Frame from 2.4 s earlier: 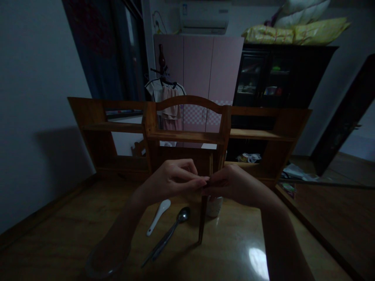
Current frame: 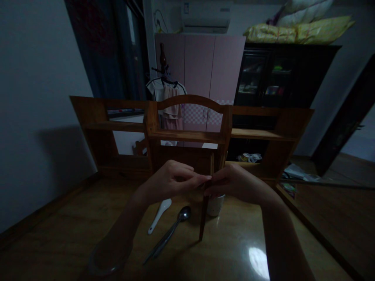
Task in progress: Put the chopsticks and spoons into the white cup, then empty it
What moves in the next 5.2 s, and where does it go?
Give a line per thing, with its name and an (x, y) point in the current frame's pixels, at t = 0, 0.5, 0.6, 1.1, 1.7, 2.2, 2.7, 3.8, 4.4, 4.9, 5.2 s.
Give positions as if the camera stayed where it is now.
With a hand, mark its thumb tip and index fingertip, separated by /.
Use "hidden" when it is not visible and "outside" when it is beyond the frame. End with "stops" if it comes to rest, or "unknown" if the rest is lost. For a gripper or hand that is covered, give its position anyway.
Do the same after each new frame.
left hand: (204, 181)/(203, 189) (202, 180)/(206, 183) (202, 180)/(206, 182) (202, 180)/(205, 186) (202, 178)/(202, 187) (202, 177)/(201, 187) (203, 177)/(204, 185) (200, 167)/(207, 175) stops

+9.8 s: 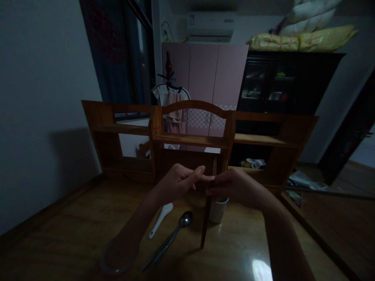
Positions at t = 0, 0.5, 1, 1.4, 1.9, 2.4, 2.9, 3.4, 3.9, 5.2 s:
right hand: (208, 193)/(211, 198) (208, 194)/(213, 198) (212, 188)/(218, 196) (211, 185)/(218, 195) (211, 187)/(213, 194) (212, 186)/(215, 194) (211, 187)/(212, 193) (211, 188)/(212, 193) (212, 187)/(213, 192) (208, 193)/(211, 196)

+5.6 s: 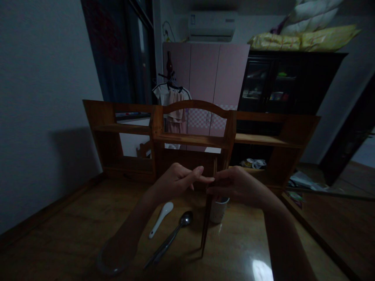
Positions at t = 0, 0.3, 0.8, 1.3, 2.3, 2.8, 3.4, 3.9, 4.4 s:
dark wooden chopsticks: (207, 221) (207, 219) (204, 220) (205, 220) (205, 220) (235, 172) (232, 183) (229, 187) (230, 187)
left hand: (202, 171)/(209, 178) (202, 170)/(209, 179) (201, 169)/(207, 180) (200, 170)/(207, 179) (201, 169)/(208, 177) (187, 154)/(198, 155) (196, 161)/(203, 169) (198, 162)/(203, 172) (198, 162)/(203, 173)
right hand: (209, 192)/(210, 195) (208, 193)/(210, 198) (205, 194)/(209, 201) (206, 194)/(212, 202) (207, 194)/(213, 202) (272, 150)/(266, 153) (247, 160)/(248, 167) (234, 169)/(237, 175) (239, 170)/(239, 177)

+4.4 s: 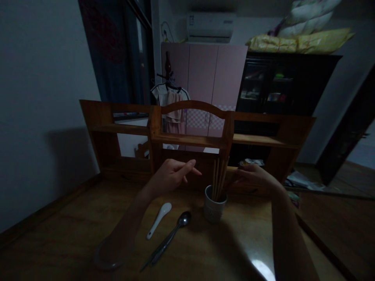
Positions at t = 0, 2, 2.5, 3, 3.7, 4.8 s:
white ceramic spoon: (159, 219) hidden (190, 199) (198, 190) (209, 183) (206, 196)
right hand: (236, 171)/(237, 177) (254, 148)/(249, 156) (209, 188)/(200, 176) (208, 181)/(204, 173) (212, 172)/(211, 168) (210, 192)/(207, 188)

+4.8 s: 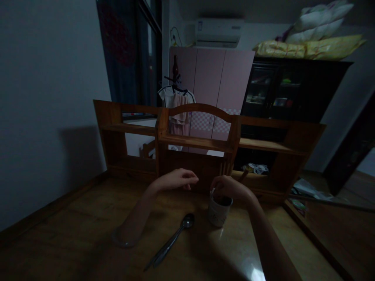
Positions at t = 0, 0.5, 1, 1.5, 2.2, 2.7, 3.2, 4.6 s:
metal tablespoon: (177, 235) (177, 234) (178, 233) (189, 205) (235, 179) (226, 188) (219, 199) hidden
long thin metal spoon: (166, 244) (166, 244) (166, 244) (166, 244) (166, 244) (169, 241) (169, 240) (218, 212)
left hand: (198, 181)/(199, 183) (189, 231)/(186, 217) (191, 228)/(187, 216) (200, 192)/(199, 188) (211, 177)/(206, 181) (189, 224)/(188, 212) (190, 227)/(186, 216) (224, 179)/(224, 175)
right hand: (215, 195)/(212, 192) (217, 192)/(211, 183) (222, 177)/(219, 175) (221, 173)/(217, 174) (248, 156)/(245, 161) (229, 166)/(231, 171) (214, 188)/(218, 191) (218, 194)/(218, 186)

